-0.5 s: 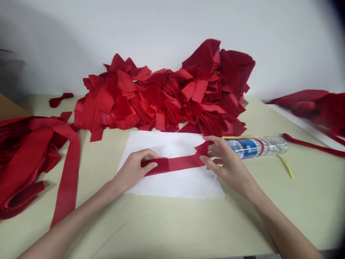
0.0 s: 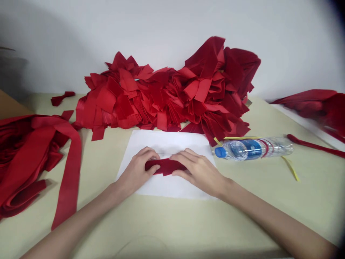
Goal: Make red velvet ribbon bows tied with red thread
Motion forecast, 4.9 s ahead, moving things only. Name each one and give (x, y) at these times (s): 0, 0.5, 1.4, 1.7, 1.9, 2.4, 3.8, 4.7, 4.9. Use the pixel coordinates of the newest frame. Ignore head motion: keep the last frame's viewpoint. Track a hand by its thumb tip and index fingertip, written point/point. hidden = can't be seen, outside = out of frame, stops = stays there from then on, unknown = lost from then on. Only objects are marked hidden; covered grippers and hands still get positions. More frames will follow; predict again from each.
left hand: (157, 164)/(161, 161) (160, 168)/(163, 168) (160, 170)/(166, 168) (162, 170)/(165, 169) (162, 170)/(166, 170) (163, 161)/(166, 163) (167, 165)/(167, 168) (167, 172)/(166, 172) (167, 171)/(165, 172)
right hand: (173, 172)/(170, 161) (173, 176)/(171, 167) (174, 169)/(172, 166) (171, 173)/(169, 171) (171, 173)/(170, 174) (176, 177)/(170, 179) (174, 172)/(172, 172) stops

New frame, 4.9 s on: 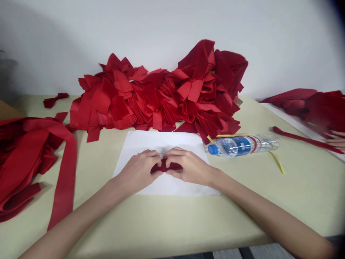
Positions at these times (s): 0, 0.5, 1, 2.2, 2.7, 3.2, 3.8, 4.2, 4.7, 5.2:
left hand: (163, 169)/(161, 170) (163, 170)/(161, 171) (161, 161)/(162, 162) (160, 160)/(162, 164) (161, 171)/(163, 177) (158, 164)/(163, 167) (162, 167)/(166, 173) (162, 164)/(166, 170) (163, 162)/(165, 168) (161, 160)/(161, 168)
right hand: (170, 169)/(167, 169) (169, 166)/(166, 172) (169, 168)/(168, 173) (169, 159)/(167, 161) (169, 172)/(171, 177) (179, 165)/(176, 165) (169, 172)/(170, 171) (171, 165)/(169, 167) (172, 164)/(168, 166) (171, 162)/(170, 164)

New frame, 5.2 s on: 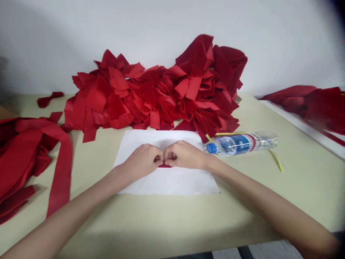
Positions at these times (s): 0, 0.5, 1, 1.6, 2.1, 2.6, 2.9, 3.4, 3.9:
red velvet ribbon: (164, 165) (164, 165) (163, 165) (166, 171) (165, 173) (164, 174) (163, 169) (161, 170) (163, 168)
left hand: (159, 160)/(159, 167) (156, 169)/(156, 173) (162, 162)/(159, 167) (163, 169)/(158, 172) (158, 178)/(157, 182) (160, 174)/(157, 181) (159, 167)/(157, 173) (160, 169)/(158, 175) (157, 169)/(161, 171)
right hand: (169, 162)/(167, 164) (170, 168)/(169, 168) (164, 163)/(169, 163) (171, 170)/(171, 171) (171, 174)/(171, 175) (167, 176)/(169, 172) (166, 171)/(167, 167) (164, 170)/(167, 169) (196, 167)/(187, 154)

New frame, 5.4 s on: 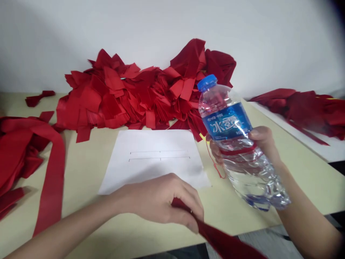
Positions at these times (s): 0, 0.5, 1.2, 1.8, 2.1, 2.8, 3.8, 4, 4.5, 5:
red velvet ribbon: (202, 226) (208, 190) (131, 147) (126, 109) (144, 141) (113, 135) (148, 159) (145, 155) stops
plastic bottle wound with red thread: (239, 145) (235, 149) (231, 153) (219, 157) (227, 140) hidden (247, 160) stops
red thread: (217, 167) (205, 199) (149, 165) (152, 162) (153, 160) (143, 148) (153, 154) stops
left hand: (201, 228)/(208, 231) (202, 195)/(207, 195) (133, 153)/(136, 154) (132, 111)/(132, 115) (143, 143)/(147, 143) (115, 137)/(120, 138) (149, 156)/(154, 159) (146, 154)/(149, 158) (143, 152)/(146, 156) (144, 154)/(148, 157)

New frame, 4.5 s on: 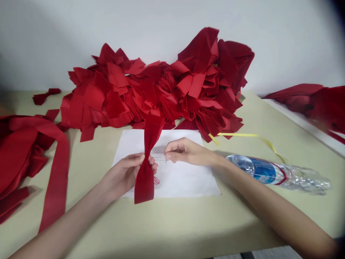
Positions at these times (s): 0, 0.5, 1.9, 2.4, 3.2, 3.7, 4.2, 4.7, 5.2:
red velvet ribbon: (147, 158) (149, 159) (149, 160) (152, 165) (151, 164) (153, 166) (154, 168) (151, 162) (155, 165)
red thread: (159, 160) (158, 160) (182, 166) (182, 179) (186, 175) (183, 176) (183, 177) (191, 172) hidden
left hand: (147, 155)/(150, 161) (148, 158)/(152, 162) (148, 159)/(151, 163) (151, 165)/(158, 166) (150, 163)/(152, 170) (152, 165)/(156, 168) (154, 166)/(162, 166) (151, 160)/(157, 158) (156, 165)/(155, 170)
right hand: (165, 154)/(165, 158) (159, 158)/(160, 160) (208, 124)/(194, 119) (158, 163)/(157, 175) (172, 166)/(173, 169) (172, 172)/(156, 174) (157, 171)/(157, 175) (167, 157)/(166, 160) (158, 165)/(158, 170)

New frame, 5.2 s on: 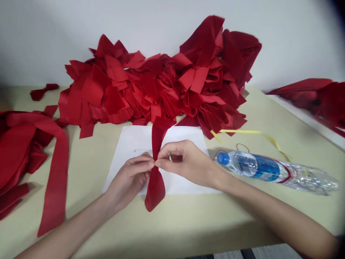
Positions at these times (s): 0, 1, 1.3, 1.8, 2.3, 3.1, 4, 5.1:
red velvet ribbon: (155, 163) (156, 163) (153, 160) (157, 171) (164, 181) (160, 172) (150, 210) (152, 162)
red thread: hidden hidden (193, 166) (193, 169) hidden hidden hidden (173, 129)
left hand: (157, 162)/(155, 167) (158, 162)/(157, 170) (154, 159)/(160, 160) (156, 170)/(158, 180) (163, 181)/(165, 189) (162, 173)/(164, 181) (155, 206)/(158, 209) (152, 160)/(157, 159)
right hand: (159, 162)/(158, 168) (161, 161)/(162, 166) (164, 153)/(165, 159) (167, 169)/(165, 169) (173, 182)/(172, 191) (176, 180)/(175, 193) (172, 185)/(171, 186) (170, 142)/(172, 146)

